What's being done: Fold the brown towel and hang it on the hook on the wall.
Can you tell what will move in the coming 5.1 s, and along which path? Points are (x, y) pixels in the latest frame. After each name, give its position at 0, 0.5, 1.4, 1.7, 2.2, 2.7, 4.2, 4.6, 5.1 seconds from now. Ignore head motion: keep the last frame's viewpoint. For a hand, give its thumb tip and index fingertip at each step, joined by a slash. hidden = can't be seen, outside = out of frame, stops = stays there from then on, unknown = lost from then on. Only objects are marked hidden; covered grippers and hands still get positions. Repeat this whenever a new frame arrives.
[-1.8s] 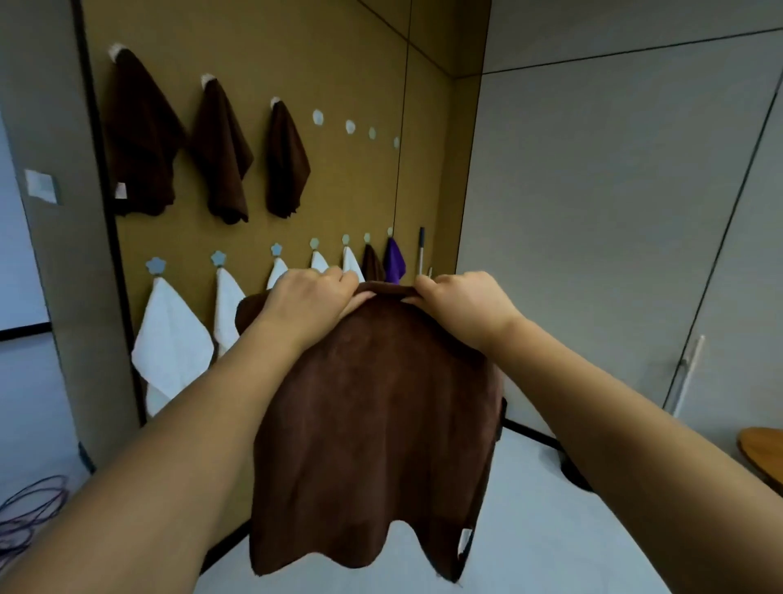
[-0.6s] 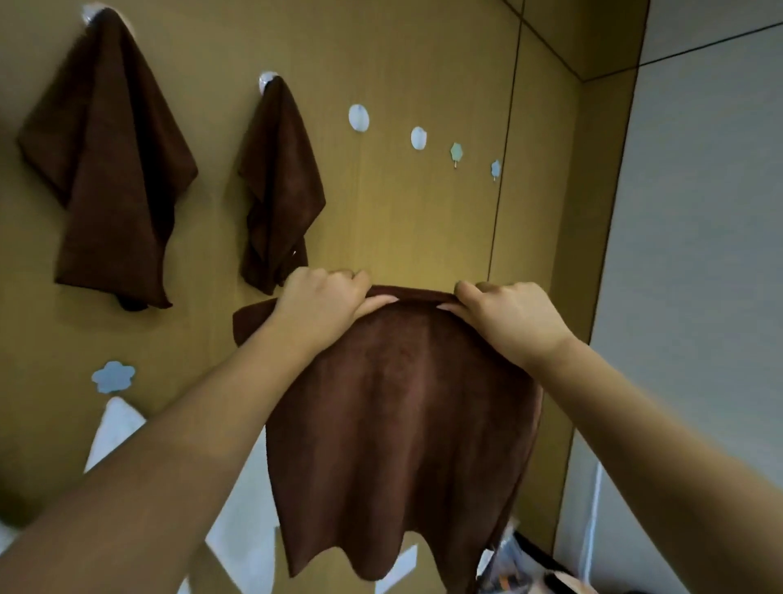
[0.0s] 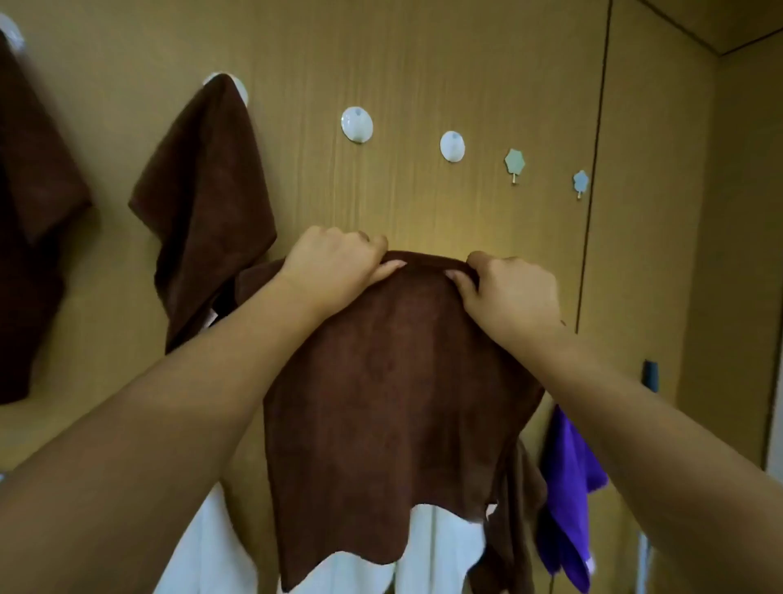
brown towel: (391, 398) (359, 274) (354, 229) (353, 236) (352, 248) (359, 247) (376, 238) (381, 230) hidden
left hand: (412, 258)/(377, 241) (368, 157)/(337, 156) (358, 97)/(327, 104) unknown
right hand: (449, 260)/(474, 270) (399, 172)/(420, 197) (381, 120)/(401, 142) unknown

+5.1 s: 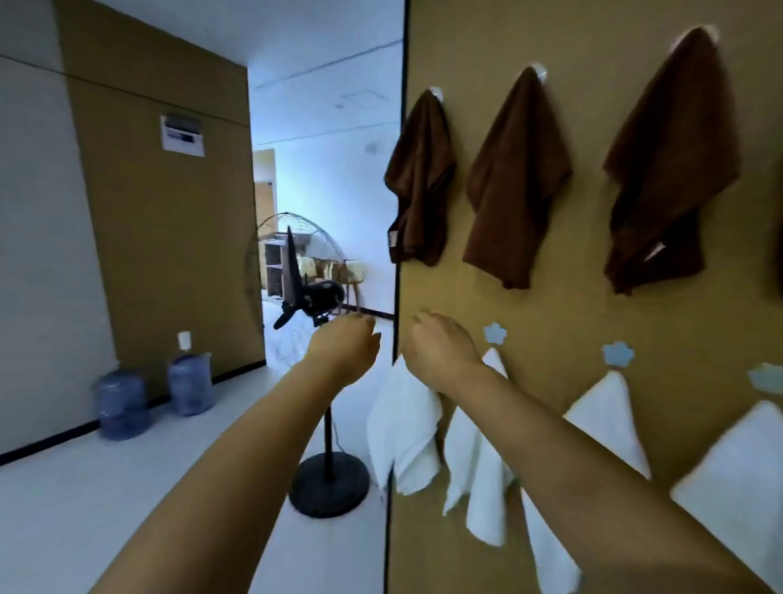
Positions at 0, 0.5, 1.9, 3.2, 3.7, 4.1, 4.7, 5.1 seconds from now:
left hand: (377, 325)/(370, 326) outside outside outside outside outside outside outside
right hand: (413, 332)/(409, 329) (20, 402)/(50, 399) outside outside outside outside outside outside

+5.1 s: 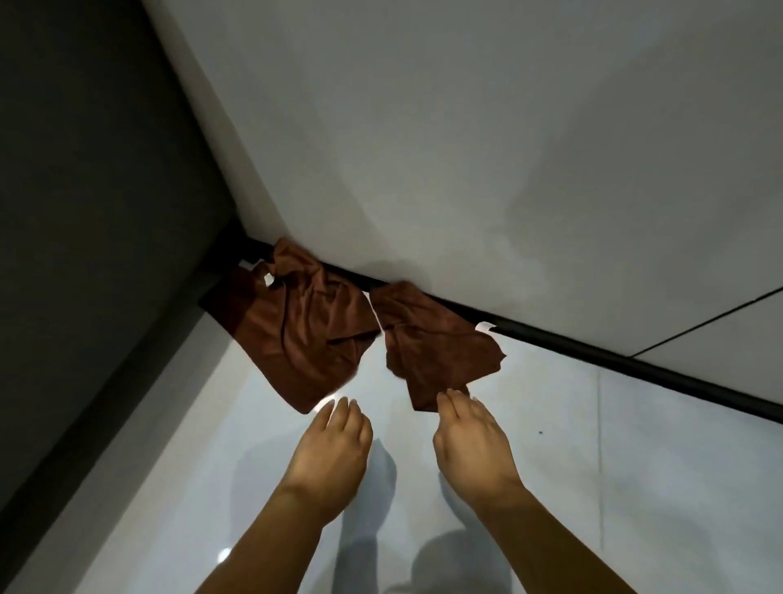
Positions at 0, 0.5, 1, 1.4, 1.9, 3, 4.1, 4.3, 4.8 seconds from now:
brown towel: (434, 345) (434, 345) (433, 338) (433, 339) (433, 340) (436, 387) (422, 392) (407, 369) (403, 364)
left hand: (363, 440)/(373, 394) (397, 362)/(399, 345) (387, 380)/(387, 372) (381, 388)/(379, 381) (376, 385)/(376, 377) (367, 349)/(366, 333) (381, 313)/(380, 320) (333, 297)/(334, 298) (331, 333)/(320, 328)
right hand: (437, 478)/(437, 424) (427, 359)/(426, 342) (436, 404)/(433, 386) (427, 382)/(433, 377) (432, 383)/(433, 388) (441, 285)/(440, 301) (408, 335)/(427, 334) (442, 323)/(460, 342) (435, 298)/(434, 318)

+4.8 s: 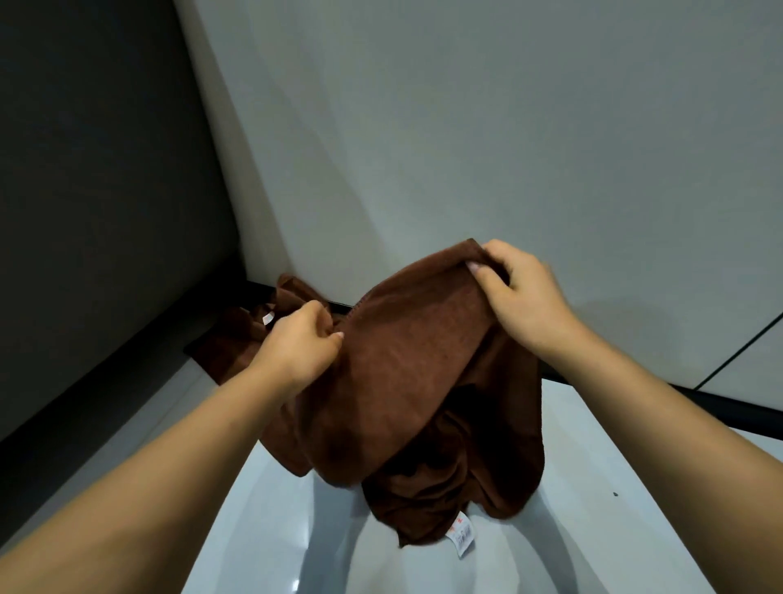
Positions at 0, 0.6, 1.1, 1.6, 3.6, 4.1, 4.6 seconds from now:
brown towel: (428, 386) (441, 420) (433, 436) (385, 416) (383, 380) (396, 400) (413, 425)
left hand: (342, 329)/(329, 326) (405, 320)/(400, 317) (370, 330)/(377, 327) (277, 304)/(284, 309) unknown
right hand: (469, 258)/(471, 278) (428, 296)/(430, 294) (387, 318)/(399, 310) (444, 319)/(447, 315) (727, 298)/(730, 317) unknown

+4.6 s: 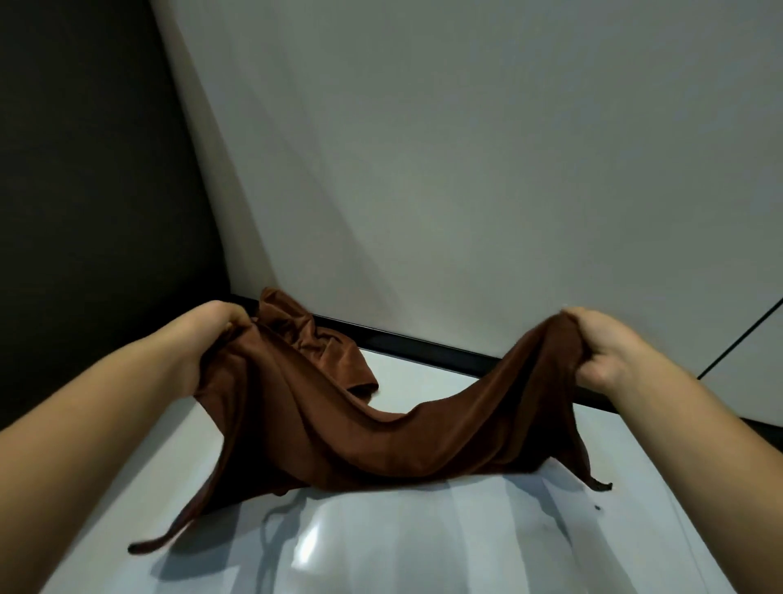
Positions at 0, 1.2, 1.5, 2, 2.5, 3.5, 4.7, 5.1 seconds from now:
brown towel: (391, 441) (378, 414) (378, 416) (378, 416) (375, 420) (313, 398) (298, 407) (316, 399)
left hand: (258, 328)/(257, 340) (368, 294)/(383, 283) (377, 289)/(389, 277) (387, 306)/(397, 275) (348, 295)/(380, 280) (311, 220)/(353, 219) (188, 247)/(220, 242) (156, 280)/(191, 267)
right hand: (556, 313)/(544, 327) (401, 272)/(400, 279) (395, 275)/(390, 282) (401, 290)/(386, 287) (384, 291)/(371, 297) (287, 420)/(298, 383) (439, 513)/(452, 494) (450, 336)/(488, 353)

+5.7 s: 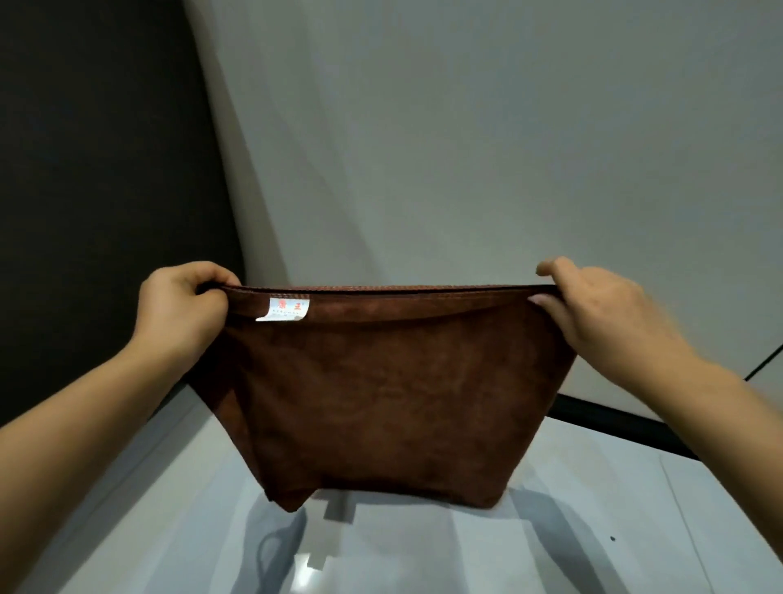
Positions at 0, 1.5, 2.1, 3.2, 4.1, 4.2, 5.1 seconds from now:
brown towel: (379, 392) (358, 410) (367, 406) (422, 422) (388, 380) (398, 378) (429, 446)
left hand: (218, 297)/(247, 289) (183, 315)/(213, 304) (178, 318)/(207, 306) (425, 319)/(427, 326) (344, 250)/(349, 261) (333, 262)/(337, 273) (397, 358)/(384, 353)
right hand: (531, 291)/(540, 279) (483, 322)/(507, 313) (506, 297)/(520, 307) (431, 294)/(436, 304) (474, 325)/(476, 339) (484, 310)/(483, 319) (424, 320)/(430, 319)

